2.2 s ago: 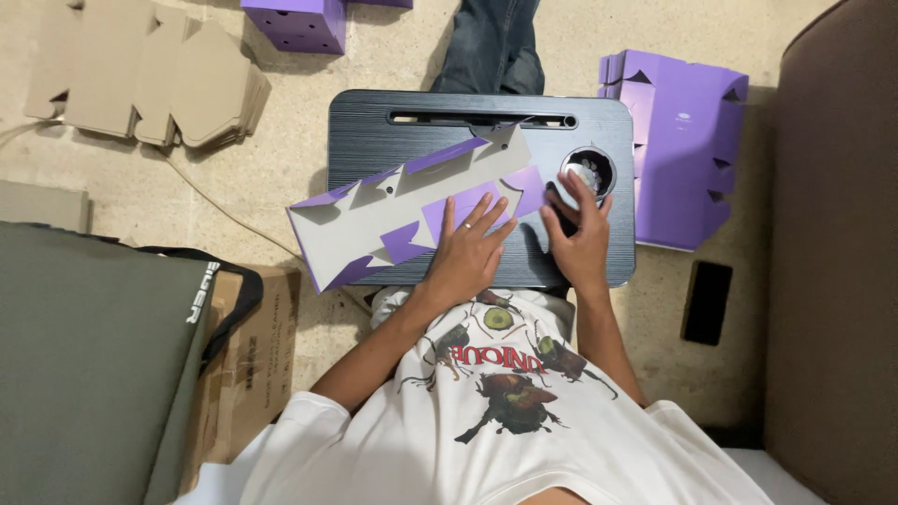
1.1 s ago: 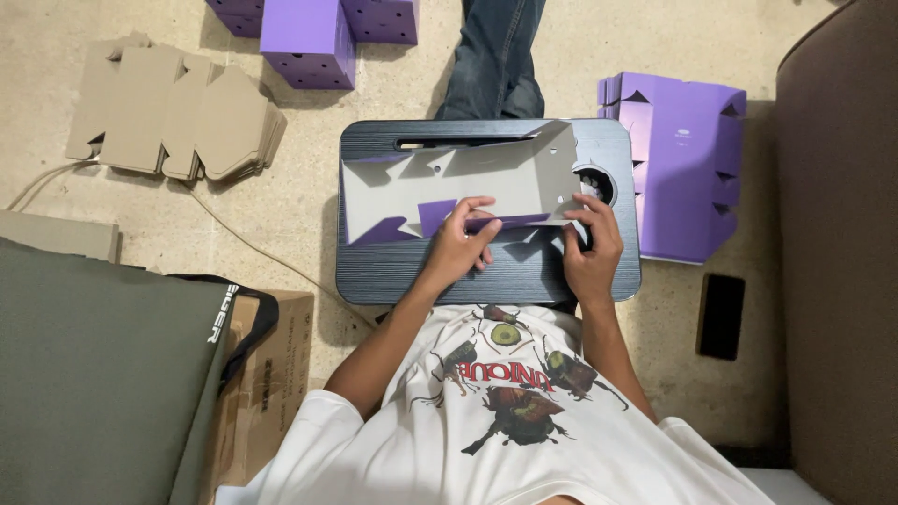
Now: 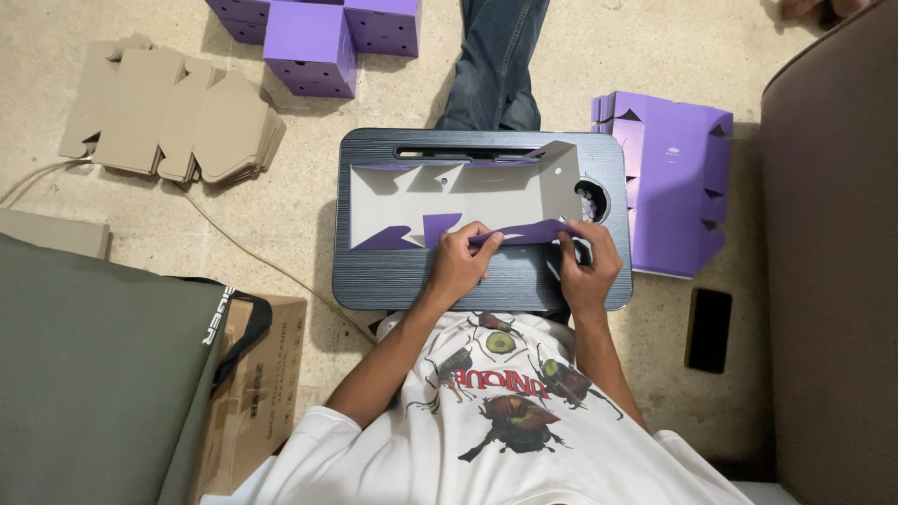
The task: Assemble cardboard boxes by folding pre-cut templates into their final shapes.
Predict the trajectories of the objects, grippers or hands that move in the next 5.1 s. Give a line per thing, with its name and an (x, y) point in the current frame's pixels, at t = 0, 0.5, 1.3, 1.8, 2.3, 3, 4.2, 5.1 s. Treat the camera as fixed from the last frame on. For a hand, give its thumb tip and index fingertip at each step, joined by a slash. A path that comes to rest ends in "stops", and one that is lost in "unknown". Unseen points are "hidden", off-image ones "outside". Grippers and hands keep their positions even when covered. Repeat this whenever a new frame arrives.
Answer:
purple cardboard box: (466, 198) (468, 199) (458, 193) (456, 194) (484, 180) (483, 180) (488, 171) (490, 171)
left hand: (496, 236)/(495, 250) (496, 233)/(494, 248) (503, 238)/(500, 238) (506, 239)/(499, 236) (485, 231)/(482, 204) (494, 229)/(495, 211) (506, 240)/(520, 220) (512, 245)/(526, 223)
right hand: (562, 229)/(569, 221) (560, 227)/(572, 219) (548, 232)/(541, 228) (541, 240)/(523, 235) (559, 230)/(555, 223) (543, 237)/(542, 231) (532, 245)/(530, 246) (533, 244)/(529, 246)

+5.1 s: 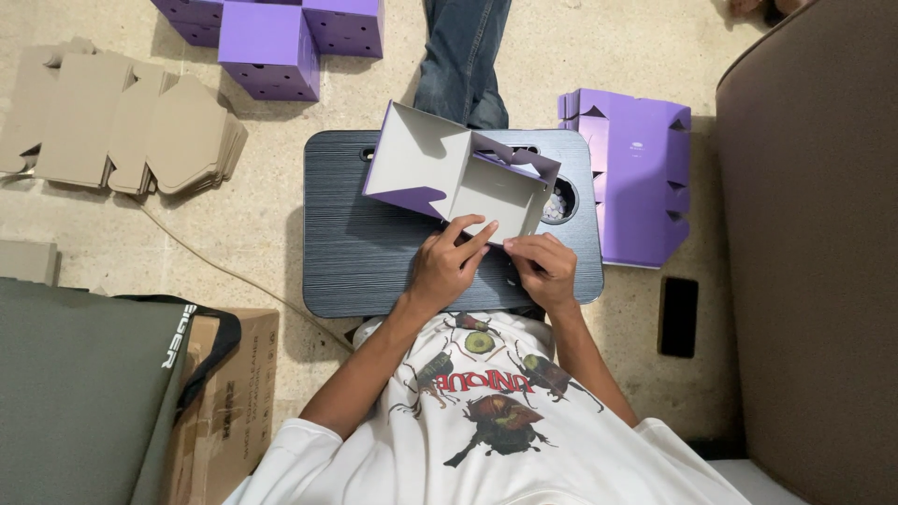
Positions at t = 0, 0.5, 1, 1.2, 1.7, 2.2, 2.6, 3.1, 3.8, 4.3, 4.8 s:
purple cardboard box: (460, 174) (461, 176) (478, 170) (483, 176) (486, 166) (488, 182) (486, 175) (488, 176) (508, 196) stops
left hand: (486, 247)/(499, 225) (484, 247)/(499, 230) (491, 254)/(486, 242) (501, 266)/(481, 241) (496, 256)/(480, 219) (421, 234)/(445, 236) (494, 236)/(493, 201) (493, 246)/(489, 234) (481, 263)/(484, 244) (489, 258)/(493, 243) (490, 266)/(497, 236)
right hand: (507, 245)/(503, 248) (541, 230)/(542, 217) (554, 222)/(567, 201) (562, 221)/(578, 198) (559, 224)/(550, 211) (508, 256)/(500, 247) (542, 224)/(537, 216) (511, 234)/(508, 217) (518, 236)/(526, 227) (507, 240)/(504, 234) (500, 251)/(500, 238)

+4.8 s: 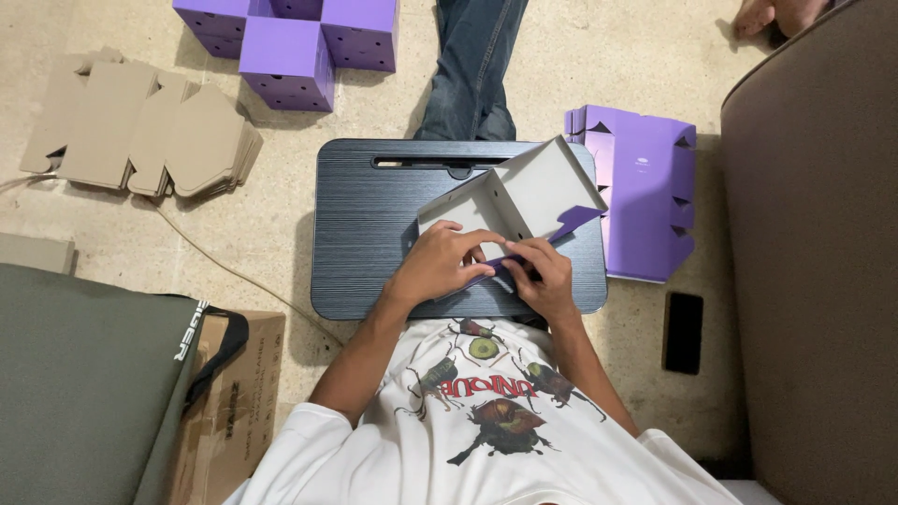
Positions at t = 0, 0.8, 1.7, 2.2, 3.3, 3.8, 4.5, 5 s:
purple cardboard box: (514, 208) (534, 206) (533, 208) (536, 208) (497, 201) (495, 201) (499, 180) (496, 195)
left hand: (494, 272)/(502, 242) (486, 252)/(478, 249) (491, 256)/(498, 246) (497, 260)/(506, 248) (442, 227)/(437, 213) (446, 232)/(433, 207) (459, 136)/(446, 107) (460, 173)/(461, 119)
right hand: (504, 258)/(505, 244) (508, 252)/(508, 251) (505, 256)/(504, 260) (504, 255)/(504, 260) (520, 244)/(528, 241) (526, 235)/(555, 202) (577, 162)/(576, 137) (550, 189)/(557, 155)

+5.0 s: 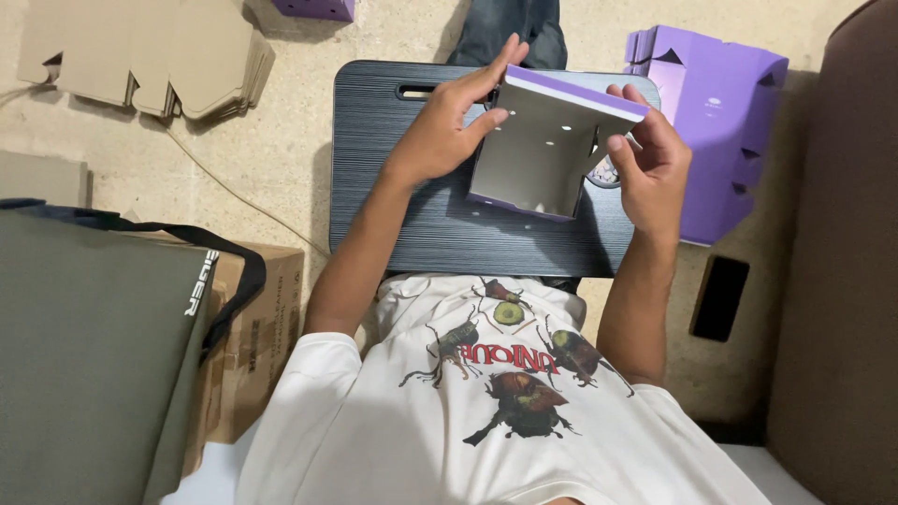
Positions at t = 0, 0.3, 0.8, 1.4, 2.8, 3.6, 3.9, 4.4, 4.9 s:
purple cardboard box: (544, 140) (548, 146) (549, 150) (548, 153) (535, 167) (547, 165) (529, 163) (510, 158) (498, 160)
left hand: (503, 110)/(513, 37) (503, 122)/(518, 51) (501, 127)/(524, 61) (501, 135)/(525, 74) (494, 205)/(498, 160) (491, 213)/(480, 149) (468, 189)/(469, 148) (517, 248)/(464, 134) (505, 251)/(452, 135)
right hand: (613, 137)/(627, 92) (612, 139)/(629, 95) (618, 134)/(629, 96) (609, 147)/(622, 110) (575, 212)/(579, 207) (585, 212)/(605, 173) (546, 233)/(599, 155) (507, 229)/(537, 168) (499, 226)/(515, 180)

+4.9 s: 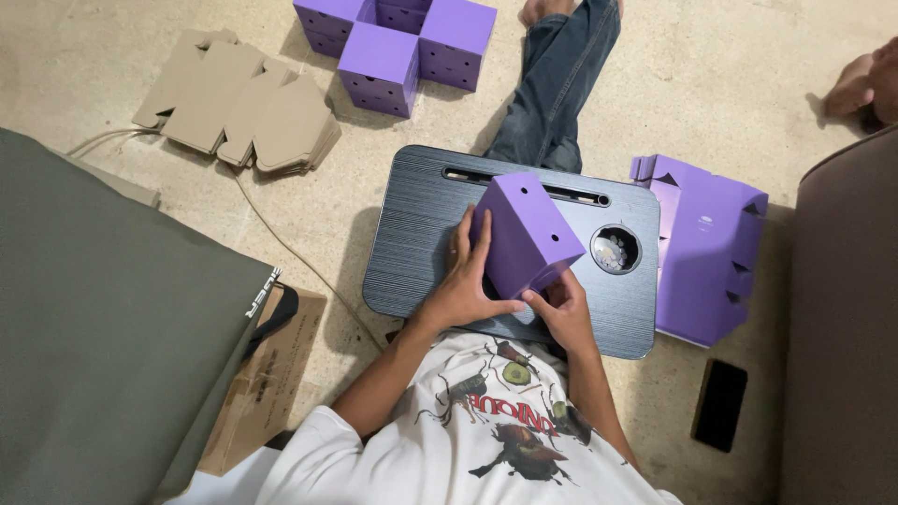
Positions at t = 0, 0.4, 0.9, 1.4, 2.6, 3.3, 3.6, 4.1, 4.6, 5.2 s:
purple cardboard box: (525, 236) (521, 225) hidden hidden (319, 17) (320, 3) (319, 4) outside stops
right hand: (519, 294)/(536, 256) (523, 288)/(531, 254) (512, 238)/(497, 211) (540, 184)/(531, 166) (536, 173)/(530, 156) stops

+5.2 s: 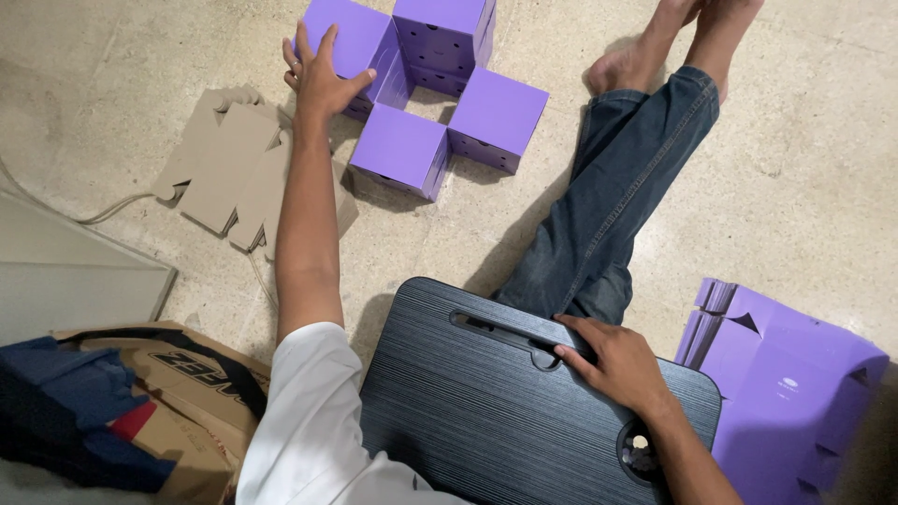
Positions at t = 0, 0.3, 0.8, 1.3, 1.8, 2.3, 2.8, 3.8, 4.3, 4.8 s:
flat purple box template: (786, 400) (786, 400) (786, 400) (786, 400) (786, 400) (777, 406) outside (582, 377) (554, 473) (535, 496)
left hand: (372, 75)/(336, 28) (379, 67)/(330, 13) (612, 243)/(637, 211) (608, 313)/(630, 298) (610, 317)/(625, 296) (607, 318)/(623, 297) (610, 319)/(626, 296) (552, 274)/(598, 283) (605, 340)/(600, 343) (591, 335)/(612, 352)
right hand: (557, 349)/(556, 318) (557, 350)/(557, 318) (560, 347)/(558, 316) (619, 332)/(619, 312) (702, 334)/(794, 343) (715, 355)/(761, 341) outside (646, 470)/(656, 433) outside outside

